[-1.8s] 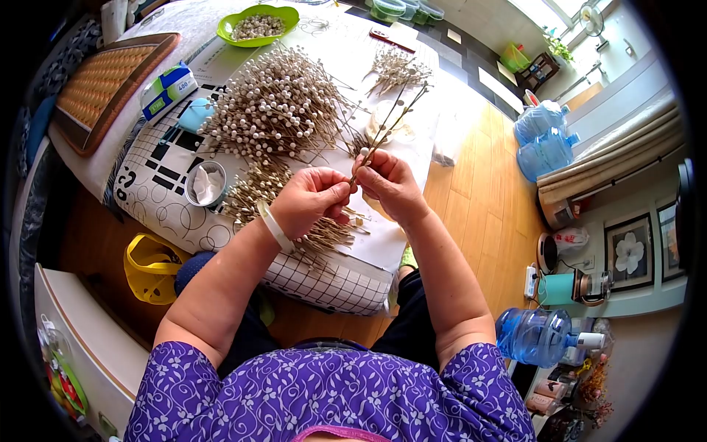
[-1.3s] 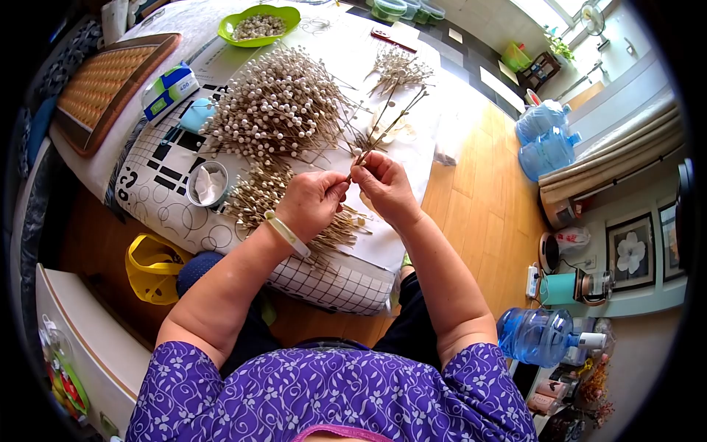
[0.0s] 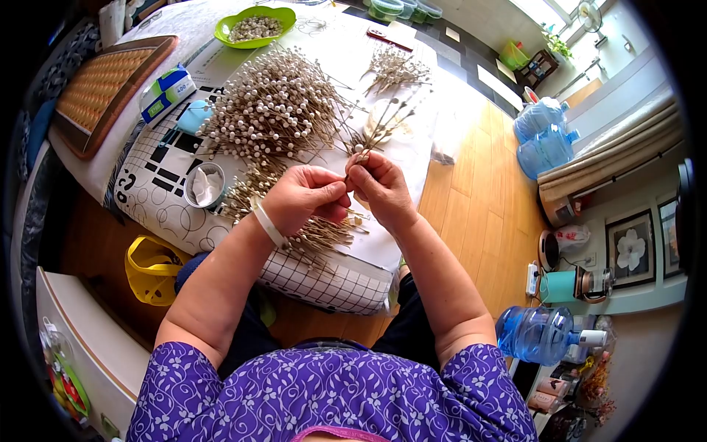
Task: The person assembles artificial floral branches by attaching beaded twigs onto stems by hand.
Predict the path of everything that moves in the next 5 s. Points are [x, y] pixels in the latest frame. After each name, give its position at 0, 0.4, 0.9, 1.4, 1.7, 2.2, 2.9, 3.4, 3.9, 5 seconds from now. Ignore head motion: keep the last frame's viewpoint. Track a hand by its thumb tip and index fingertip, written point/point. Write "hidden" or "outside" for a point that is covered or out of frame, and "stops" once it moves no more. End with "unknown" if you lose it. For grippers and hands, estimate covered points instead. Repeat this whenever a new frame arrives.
beaded floral branch: [378, 130] [379, 128] [375, 125] [358, 119] [364, 119] [360, 113] [390, 135] [391, 128] [388, 127] [383, 130]
tan floral tape strip: [362, 202] [358, 201] [360, 202] [370, 214] [368, 211] [349, 188] [374, 210] [365, 209] [365, 208] [372, 212]
left hand: [341, 184]/[349, 188] [338, 183]/[344, 191] [340, 179]/[344, 186] [331, 179]/[339, 182] [335, 181]/[345, 180] [335, 173]/[343, 177] [347, 190]/[350, 195] [344, 184]/[349, 188] [344, 180]/[349, 169] [344, 181]/[347, 186]
right hand: [353, 169]/[351, 172] [346, 172]/[345, 173] [346, 170]/[343, 172] [384, 180]/[366, 154] [367, 199]/[361, 153] [353, 186]/[353, 184] [358, 174]/[355, 180] stops

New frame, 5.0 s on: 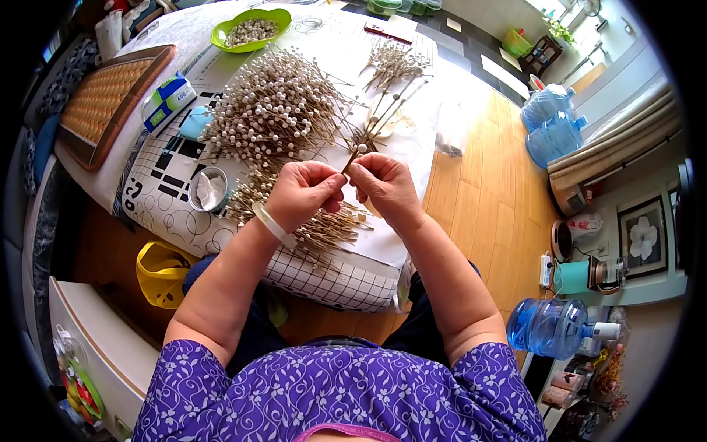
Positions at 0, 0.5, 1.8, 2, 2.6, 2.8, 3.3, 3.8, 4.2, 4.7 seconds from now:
beaded floral branch: [379, 124] [380, 125] [384, 129] [376, 124] [379, 125] [377, 126] [370, 129] [358, 125] [343, 135] [340, 133]
tan floral tape strip: [372, 208] [366, 206] [369, 210] [370, 210] [379, 214] [378, 214] [386, 216] hidden hidden hidden
left hand: [342, 178]/[345, 183] [341, 181]/[342, 182] [347, 185]/[349, 189] [347, 186]/[353, 198] [344, 184]/[347, 189] [347, 186]/[349, 191] [349, 188]/[350, 193] [351, 183]/[353, 184] [341, 177]/[341, 177] [347, 178]/[348, 177]
right hand: [353, 168]/[351, 173] [349, 169]/[348, 174] [351, 173]/[350, 179] [351, 174]/[351, 181] [355, 172]/[352, 179] [353, 175]/[351, 181] [358, 175]/[355, 180] [347, 184]/[348, 187] [339, 194]/[345, 193] [339, 187]/[343, 192]

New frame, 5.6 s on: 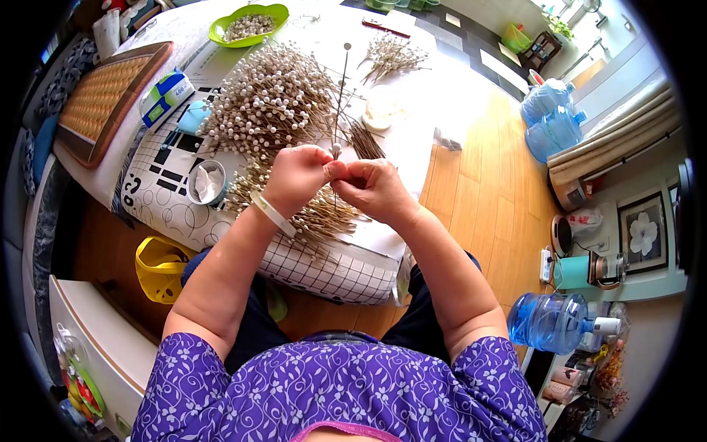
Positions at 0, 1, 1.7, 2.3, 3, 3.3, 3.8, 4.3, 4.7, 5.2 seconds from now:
beaded floral branch: [339, 119] [354, 111] [376, 116] [350, 102] [433, 208] [455, 235] [454, 235] [464, 262] stops
small bunch of beaded twigs: hidden hidden hidden hidden hidden hidden [345, 168] [369, 202] stops
left hand: [338, 167]/[342, 163] [338, 163]/[343, 165] [346, 173]/[351, 179] [329, 167]/[334, 171] [372, 261]/[373, 262] [387, 289]/[387, 289] [387, 288]/[389, 288] [395, 305]/[393, 306] stops
right hand: [336, 184]/[338, 185] [345, 179]/[347, 181] [351, 157]/[351, 163] [363, 144]/[344, 147] [347, 192]/[349, 187] [346, 194]/[348, 190] [361, 189]/[365, 190] [370, 201]/[373, 200] [328, 200]/[333, 195] [313, 206]/[317, 201]

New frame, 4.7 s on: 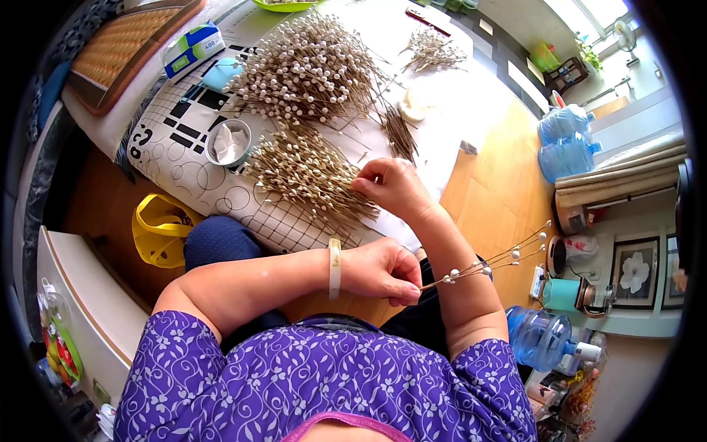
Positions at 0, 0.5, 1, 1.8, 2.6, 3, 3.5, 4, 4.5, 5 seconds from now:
beaded floral branch: [488, 263] [488, 263] [489, 263] [486, 264] [480, 262] [470, 179] [477, 156] [475, 154] [426, 131] [450, 148]
small bunch of beaded twigs: [399, 189] [399, 189] [399, 188] [401, 186] [415, 172] [429, 143] [422, 127] [422, 100] [397, 80] [425, 100]
tan floral tape strip: hidden hidden hidden hidden [422, 266] [417, 248] [403, 229] [397, 220] [390, 211] [417, 226]
left hand: [416, 296]/[413, 296] [418, 297]/[412, 298] [415, 296]/[412, 297] [415, 295]/[412, 297] [405, 273]/[406, 272] [403, 226]/[406, 222] [397, 209]/[397, 200] [389, 203]/[391, 194] [375, 181]/[376, 175] [397, 203]/[398, 198]
right hand: [361, 181]/[365, 176] [344, 185]/[348, 180] [414, 185]/[416, 188] [412, 205]/[415, 211] [418, 200]/[418, 205] [413, 204]/[415, 202] [416, 162]/[400, 169] [384, 75]/[383, 77] [425, 32]/[419, 36] [467, 117]/[459, 118]

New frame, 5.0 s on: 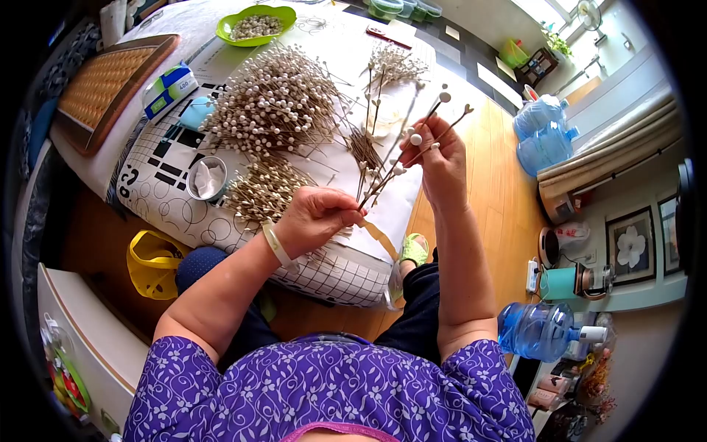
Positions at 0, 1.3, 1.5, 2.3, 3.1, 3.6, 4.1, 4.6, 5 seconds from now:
beaded floral branch: [403, 160] [417, 171] [420, 175] [429, 196] [411, 156] [391, 138] [374, 124] [359, 120] [347, 107]
small bunch of beaded twigs: [373, 119] [374, 115] [375, 118] [386, 131] [392, 128] [382, 133] [421, 134] [389, 128] [371, 125]
tan floral tape strip: [380, 238] [383, 238] [384, 237] [382, 240] [380, 236] [380, 233] [374, 224] [362, 214] [367, 221]
left hand: [358, 219]/[359, 214] [355, 215]/[356, 209] [356, 216]/[357, 210] [355, 219]/[356, 215] [355, 212]/[358, 207] [356, 207]/[360, 205] [347, 191]/[350, 188] [344, 186]/[346, 188] [330, 176]/[331, 179]
right hand: [416, 128]/[409, 131] [376, 176]/[371, 169] [364, 192]/[361, 188] [361, 194]/[362, 193] [362, 184]/[360, 188] [366, 182]/[362, 182] [390, 164]/[388, 164] [353, 182]/[356, 184] [366, 166]/[361, 162]

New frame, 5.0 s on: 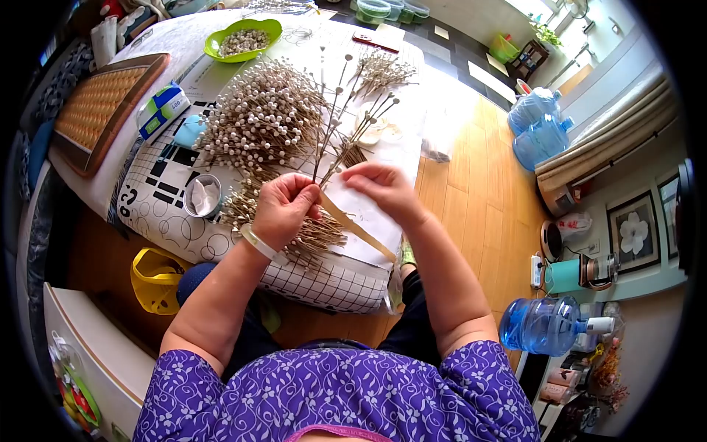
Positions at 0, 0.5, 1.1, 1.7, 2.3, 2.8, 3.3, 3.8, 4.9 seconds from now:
beaded floral branch: [330, 119] [325, 111] [322, 102] [301, 103] [308, 111] [310, 112] [312, 112] [319, 116] [329, 125]
small bunch of beaded twigs: [356, 135] [356, 129] [351, 122] [328, 120] [332, 128] [334, 130] [335, 132] [343, 133] [360, 137]
tan floral tape strip: [358, 230] [353, 226] [350, 221] [338, 218] [341, 222] [343, 224] [345, 225] [349, 228] [349, 236]
left hand: [319, 188]/[320, 191] [311, 183]/[312, 187] [308, 178]/[310, 182] [298, 171]/[302, 175] [305, 171]/[310, 177] unknown
right hand: [355, 176]/[350, 172] [372, 168]/[375, 166] [395, 108]/[393, 112] [400, 110]/[399, 113] [356, 184]/[355, 183] [359, 181]/[358, 180] [359, 183]/[356, 182] [366, 185]/[363, 183] [355, 166]/[345, 158]

